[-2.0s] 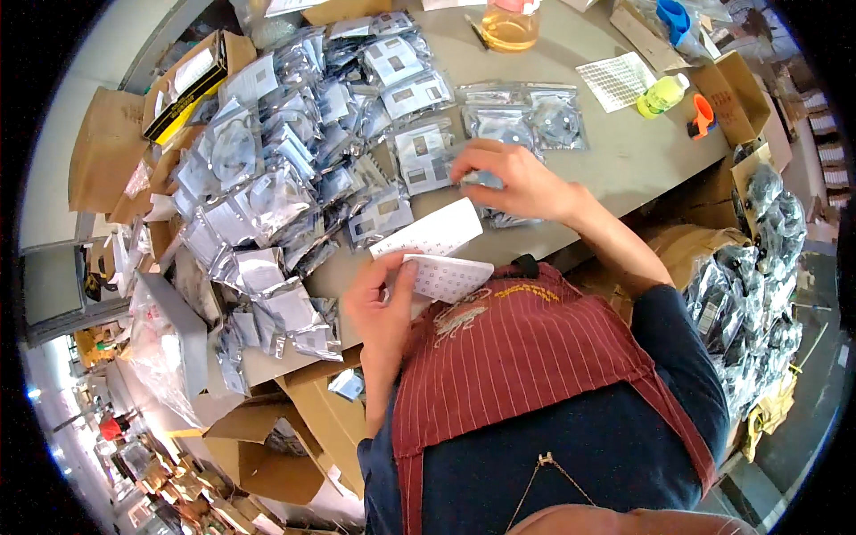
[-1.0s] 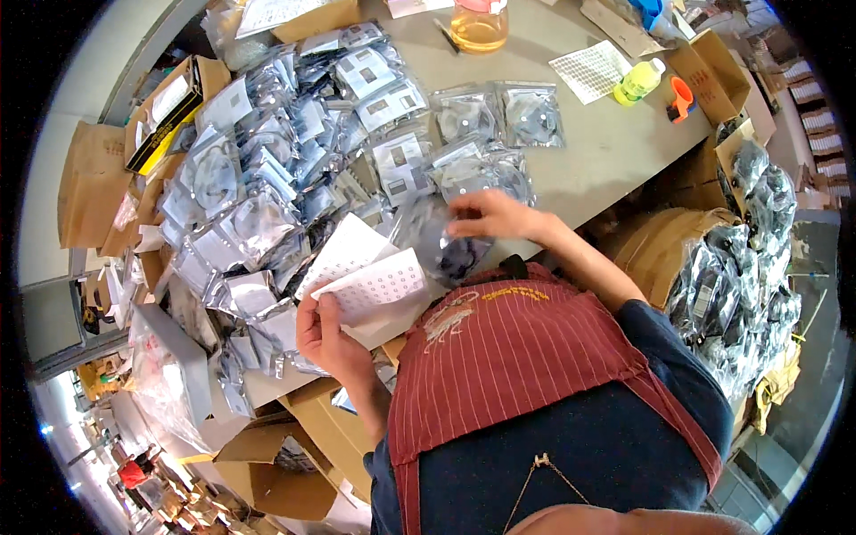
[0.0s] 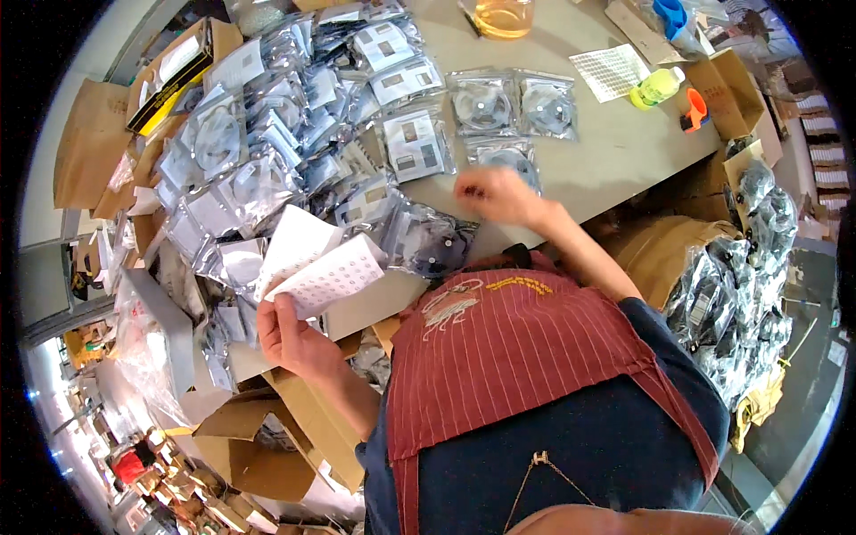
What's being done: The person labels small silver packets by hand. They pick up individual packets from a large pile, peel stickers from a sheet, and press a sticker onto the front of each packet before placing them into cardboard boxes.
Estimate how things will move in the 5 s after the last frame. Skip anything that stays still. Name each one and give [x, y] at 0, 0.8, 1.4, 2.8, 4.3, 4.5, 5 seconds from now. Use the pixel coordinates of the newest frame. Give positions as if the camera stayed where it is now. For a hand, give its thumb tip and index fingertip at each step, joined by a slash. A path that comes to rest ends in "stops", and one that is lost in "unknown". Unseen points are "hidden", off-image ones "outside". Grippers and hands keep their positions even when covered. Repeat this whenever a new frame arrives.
large white sticker sheet: [329, 277] [441, 245] [366, 270] [318, 271] [289, 323] [296, 342] [315, 413]
narrow white sticker sheet: [294, 245] [409, 224] [350, 234] [290, 243] [255, 314] [259, 339] [283, 419]
silver packet: [504, 163] [504, 163] [504, 163] [504, 163] [504, 181] [497, 181] [495, 220]
silver packet: [483, 103] [483, 103] [483, 103] [483, 103] [532, 180] [533, 183] [520, 211]
silver packet: [547, 106] [547, 106] [547, 106] [558, 114] [555, 189] [554, 193] [540, 218]
left hand: [282, 296]/[283, 281] [424, 247]/[424, 235] [328, 270]/[323, 257] [273, 291]/[277, 289] [266, 357]/[267, 358] [276, 378]/[281, 378] [308, 449]/[309, 444]
right hand: [468, 196]/[467, 187] [436, 218]/[426, 207] [522, 173]/[524, 169] [554, 91]/[553, 84] [505, 140]/[517, 127] [503, 145]/[513, 130] [500, 162]/[527, 169]

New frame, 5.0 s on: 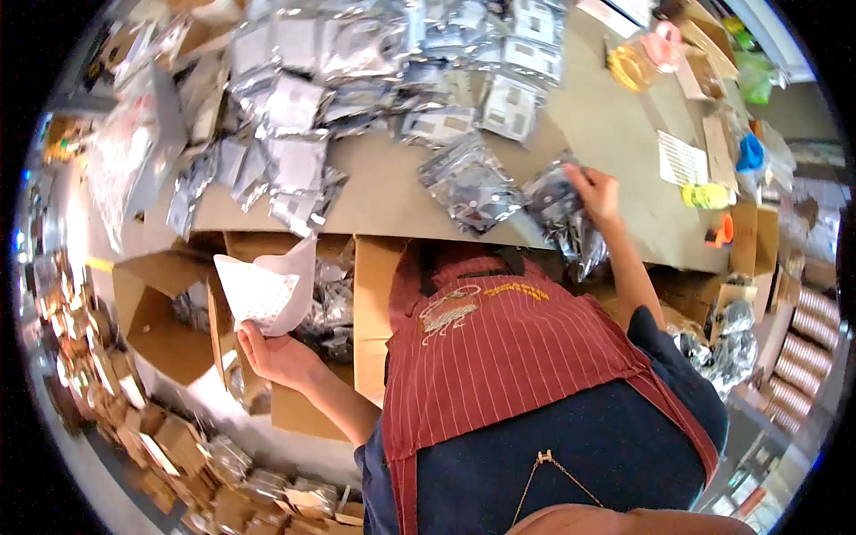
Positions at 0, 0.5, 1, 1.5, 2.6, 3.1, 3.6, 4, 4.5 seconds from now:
large white sticker sheet: [270, 292] [221, 429] [214, 358] [241, 360] [263, 394] [242, 276] [331, 135] [401, 117] [370, 125]
narrow white sticker sheet: [233, 281] [177, 449] [176, 359] [199, 357] [227, 411] [194, 268] [299, 87] [398, 70] hidden
silver packet: [559, 203] [270, 337] hidden hidden hidden hidden hidden hidden hidden
silver packet: [564, 214] [256, 343] hidden hidden hidden hidden hidden hidden hidden
silver packet: [575, 230] [261, 341] hidden hidden hidden hidden hidden hidden hidden
silver packet: [511, 107] [511, 107] [511, 107] [545, 158] hidden hidden hidden hidden hidden
silver packet: [301, 207] [301, 207] [301, 207] [301, 207] [298, 208] [360, 202] [573, 162] [586, 167] [577, 176]
silver packet: hidden hidden hidden hidden [308, 197] [367, 202] [531, 184] stops
left hand: [243, 327]/[246, 322] [212, 467]/[198, 444] [202, 395]/[201, 382] [227, 396]/[229, 386] [257, 442]/[253, 426] [205, 314]/[207, 306] [260, 141]/[267, 143] [327, 109]/[332, 106] [322, 117]/[323, 119]
right hand: [570, 168]/[584, 187] [305, 343]/[301, 311] [482, 181]/[509, 143] [569, 148]/[564, 143] [321, 233]/[282, 196] [398, 219]/[378, 195] [593, 175]/[584, 175] [579, 179]/[595, 158] [494, 115]/[506, 100]

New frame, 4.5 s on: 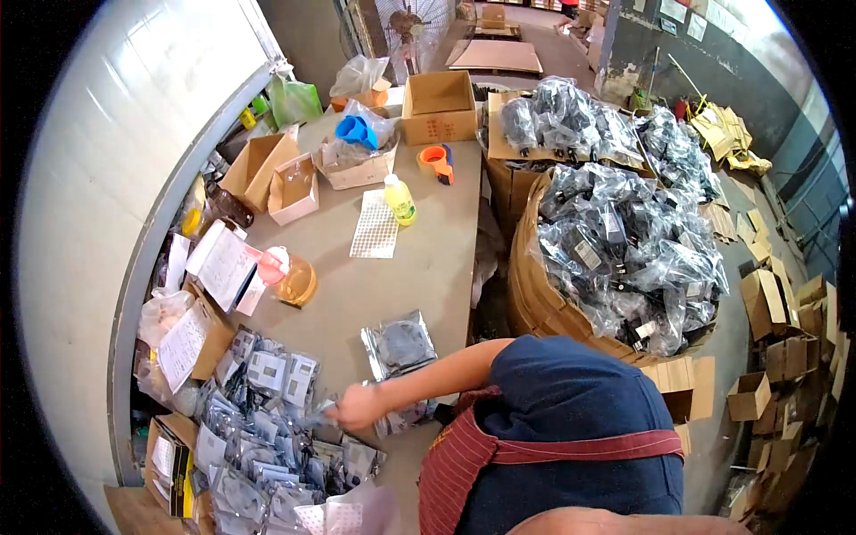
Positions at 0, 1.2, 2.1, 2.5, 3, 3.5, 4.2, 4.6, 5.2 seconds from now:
large white sticker sheet: [350, 515] outside outside outside outside outside outside outside outside
silver packet: [400, 344] [433, 359] [418, 370] stops
silver packet: [318, 415] [323, 375] stops
silver packet: hidden hidden [328, 457] [344, 449] [348, 421] stops
silver packet: [300, 379] [300, 379] [300, 379] [300, 379] [296, 377] [295, 380] [348, 386] stops
silver packet: [267, 367] [267, 367] [267, 367] [267, 367] [267, 367] [267, 367] [267, 367] [268, 362] [322, 297]
right hand: [349, 418]/[336, 406] [443, 414]/[408, 402] [362, 451]/[370, 430] [339, 415]/[336, 411] [322, 368]/[303, 366] [329, 362]/[313, 359] [311, 365]/[303, 369] [289, 363]/[266, 355] [324, 268]/[322, 270]

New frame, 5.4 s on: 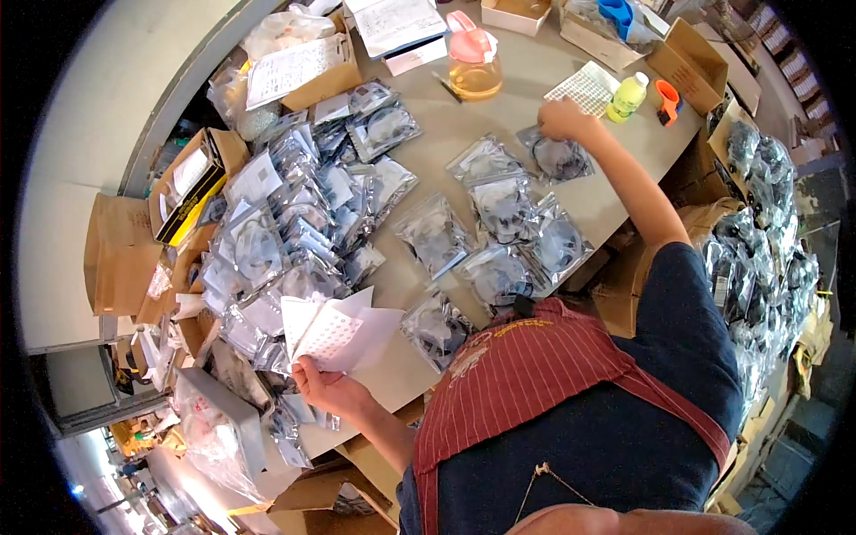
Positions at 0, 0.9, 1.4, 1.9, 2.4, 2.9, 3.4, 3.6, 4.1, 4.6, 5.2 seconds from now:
large white sticker sheet: [338, 336] [325, 360] [360, 316] [363, 338] [323, 428] [341, 485] [365, 493] [379, 508] [391, 517] [402, 512] [402, 505]
narrow white sticker sheet: [298, 320] [293, 355] [315, 294] [318, 321] [285, 435] [312, 500] [341, 507] hidden hidden hidden hidden
silver packet: [506, 207] [506, 207] [506, 207] [506, 207] [465, 244] hidden hidden hidden hidden hidden hidden
silver packet: [556, 154] [519, 163] [519, 163] [519, 163] [519, 163] [519, 163] [519, 163] hidden hidden hidden hidden
silver packet: [384, 130] [369, 145] [596, 166] [586, 195] [586, 195] [586, 195] [586, 195] hidden hidden hidden hidden
silver packet: hidden hidden hidden hidden [310, 358] [310, 358] [310, 358] [310, 358] [315, 367] [370, 391] [391, 385]
left hand: [301, 361]/[305, 355] [301, 387]/[307, 382] [311, 340]/[313, 329] [315, 369]/[319, 366] [310, 467]/[310, 456] [341, 519]/[338, 510] [369, 526]/[370, 521] [383, 534]/[385, 533] outside outside [405, 533]/[404, 529]
right hand: [548, 129]/[547, 128] [400, 161]/[392, 147] [591, 183]/[597, 161] [507, 219]/[527, 197] [485, 217]/[484, 212] [480, 248]/[473, 204] [397, 364]/[367, 331] [407, 371]/[382, 339] [335, 348]/[307, 355] [379, 360]/[392, 357] [409, 338]/[386, 313]

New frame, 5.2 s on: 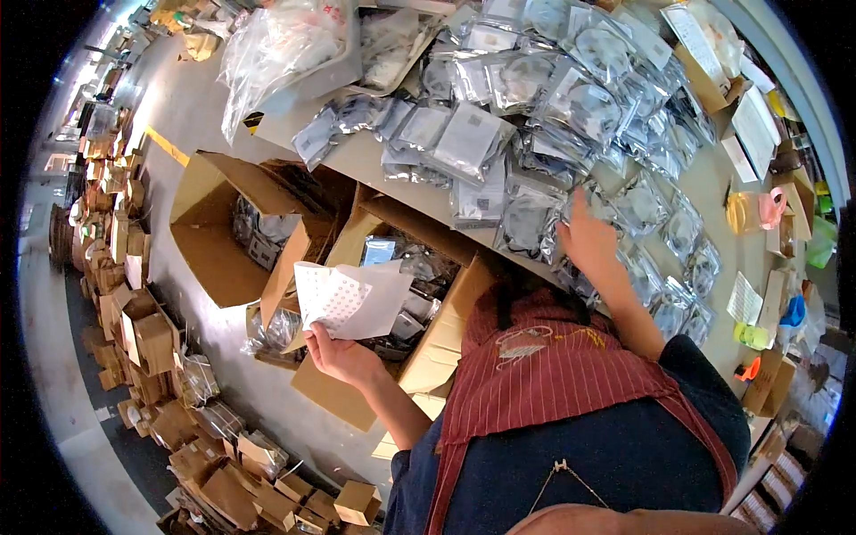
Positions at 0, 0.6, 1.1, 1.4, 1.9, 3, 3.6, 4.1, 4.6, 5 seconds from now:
large white sticker sheet: [353, 300] [364, 289] [378, 277] [378, 280] [372, 298] [363, 292] [369, 292] [368, 294] [367, 279] [348, 298]
silver packet: [479, 195] [479, 195] [479, 195] [444, 172] [450, 197] [460, 196] [460, 196] hidden hidden hidden
silver packet: hidden [505, 86] [505, 86] [505, 86] [505, 86] [477, 146] [507, 202] hidden hidden hidden
silver packet: [469, 140] [434, 102] [427, 114] [427, 114] [427, 114] [427, 114] [422, 115] [481, 157] [468, 165] [458, 171]
silver packet: hidden hidden hidden hidden hidden hidden hidden [409, 112] [411, 109] [420, 90]
left hand: [314, 325]/[317, 320] [327, 315]/[329, 310] [336, 300]/[339, 300] [341, 303]/[344, 303] [334, 325]/[337, 322] [331, 318]/[333, 317] [337, 317]/[339, 315] [338, 318]/[339, 315] [335, 302]/[340, 304] [325, 320]/[326, 316]
right hand: [559, 223]/[574, 192] [424, 165]/[417, 114] [461, 202]/[443, 181] [455, 202]/[446, 167] [462, 207]/[466, 189] [463, 163]/[501, 105] [442, 120]/[421, 103] [497, 149]/[498, 164] [409, 128]/[420, 118] [451, 101]/[451, 97]

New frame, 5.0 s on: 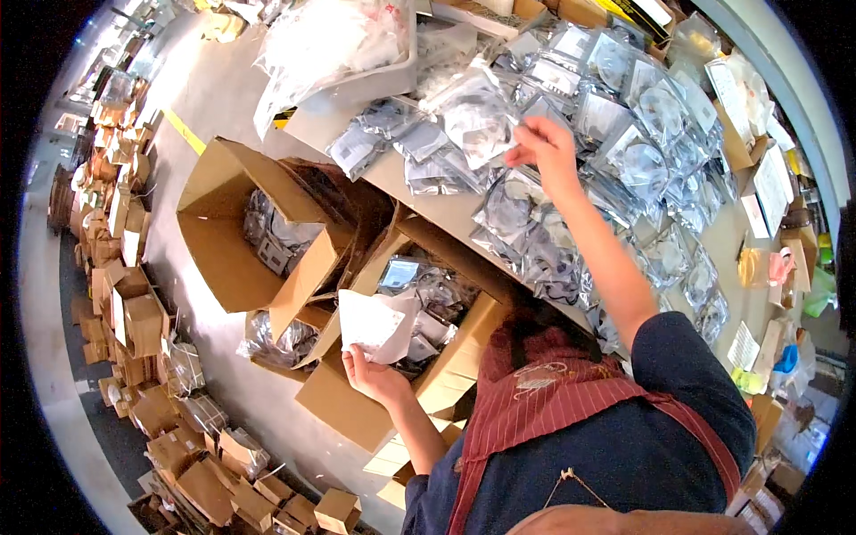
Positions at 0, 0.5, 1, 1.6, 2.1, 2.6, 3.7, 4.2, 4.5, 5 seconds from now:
large white sticker sheet: [379, 325] [383, 293] [385, 299] [409, 277] [532, 314] [586, 315] [648, 330] [655, 326] [661, 332] [684, 341]
narrow white sticker sheet: hidden hidden hidden hidden [520, 275] [595, 271] [665, 297] [681, 290] [689, 278] [687, 264]
silver packet: [477, 116] [478, 153] [478, 153] [478, 153] [478, 153] [478, 153] hidden hidden hidden hidden
silver packet: [544, 128] [541, 125] [533, 152] hidden hidden hidden hidden hidden hidden hidden
left hand: [353, 346]/[354, 341] [358, 316]/[359, 312] [354, 319]/[355, 315] [371, 290]/[373, 292] [502, 293]/[496, 285] [571, 288]/[571, 280] [644, 318]/[643, 298] [661, 310]/[660, 294] [664, 317]/[676, 281] [651, 324]/[679, 277]
right hand: [515, 137]/[514, 132] [543, 151]/[561, 114] [572, 161]/[550, 136] [533, 168]/[533, 135] [564, 305]/[564, 283] [606, 323]/[619, 299] [658, 344]/[674, 322] [650, 357]/[652, 345] [675, 350]/[681, 340] [695, 365]/[705, 357]

